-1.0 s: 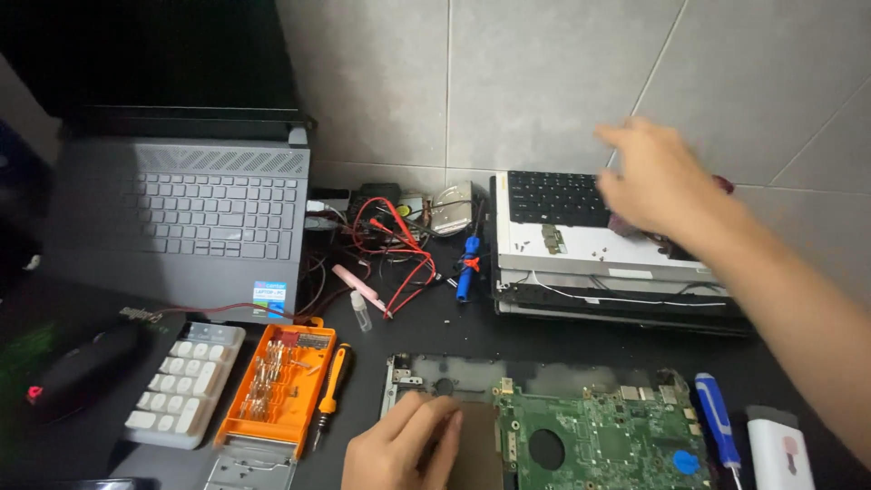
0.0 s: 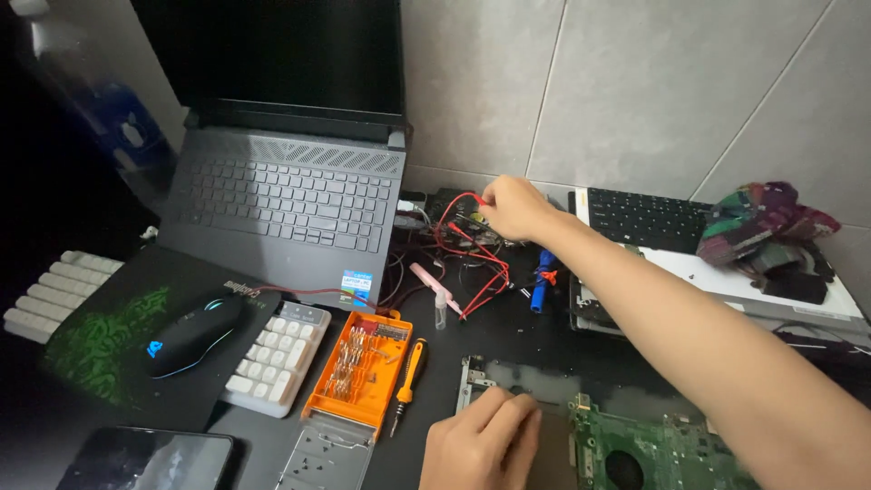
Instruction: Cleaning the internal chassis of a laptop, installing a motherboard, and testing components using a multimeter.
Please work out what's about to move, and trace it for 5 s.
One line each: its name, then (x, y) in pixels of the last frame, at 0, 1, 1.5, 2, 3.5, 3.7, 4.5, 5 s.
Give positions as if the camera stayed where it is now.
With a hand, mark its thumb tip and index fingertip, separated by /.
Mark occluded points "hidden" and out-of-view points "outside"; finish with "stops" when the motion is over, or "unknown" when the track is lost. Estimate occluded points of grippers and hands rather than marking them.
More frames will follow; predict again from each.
black digital multimeter: (449, 215) (449, 215) (449, 215) (450, 206) (470, 340) (493, 406) (478, 435) (497, 447)
red test probe with lead: (479, 259) (496, 61) (522, 48) (545, 37) hidden outside (831, 476) outside
black test probe with lead: (487, 238) (574, 116) (567, 55) outside hidden outside (783, 449) outside
left hand: (535, 412)/(535, 413) (534, 416)/(534, 409) (529, 403)/(530, 402) (476, 220)/(525, 248) (557, 380)/(580, 347) (548, 450)/(568, 410) outside/(544, 441) outside
right hand: (484, 207)/(491, 222) (570, 7)/(550, 19) unknown

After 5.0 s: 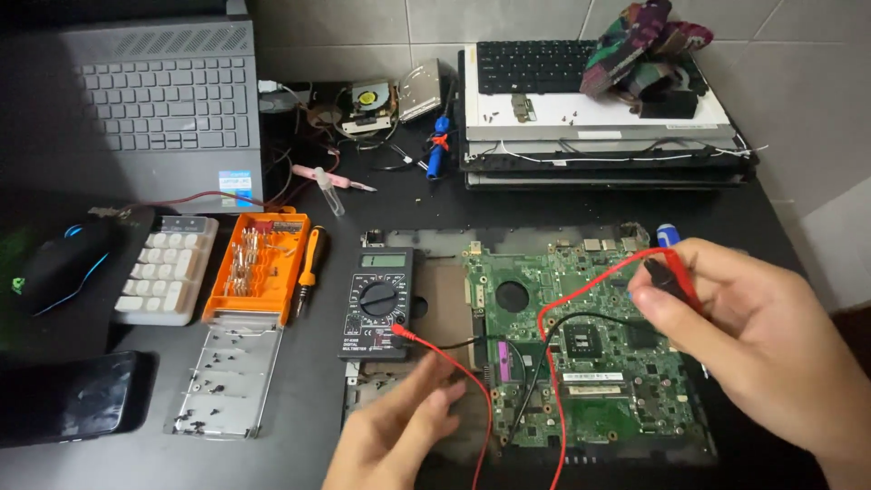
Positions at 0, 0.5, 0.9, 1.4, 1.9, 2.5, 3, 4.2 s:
red test probe with lead: (679, 276) (594, 380) (553, 359) (550, 366) (559, 392) (587, 433) outside (607, 343)
black test probe with lead: (661, 276) (596, 392) (557, 376) (531, 371) (534, 374) (447, 368) (265, 357) (476, 365)
left hand: (442, 399)/(445, 358) (540, 389)/(550, 344) (483, 348)/(503, 314) (504, 362)/(516, 354) (541, 385)/(564, 384) (426, 346)/(453, 371) (257, 375)/(283, 329) (518, 335)/(520, 337)
right hand: (643, 295)/(628, 307) (582, 401)/(534, 392) (547, 392)/(517, 298) (543, 398)/(519, 339) (538, 390)/(521, 344) (551, 451)/(537, 435) (853, 437)/(848, 455) (580, 337)/(574, 335)

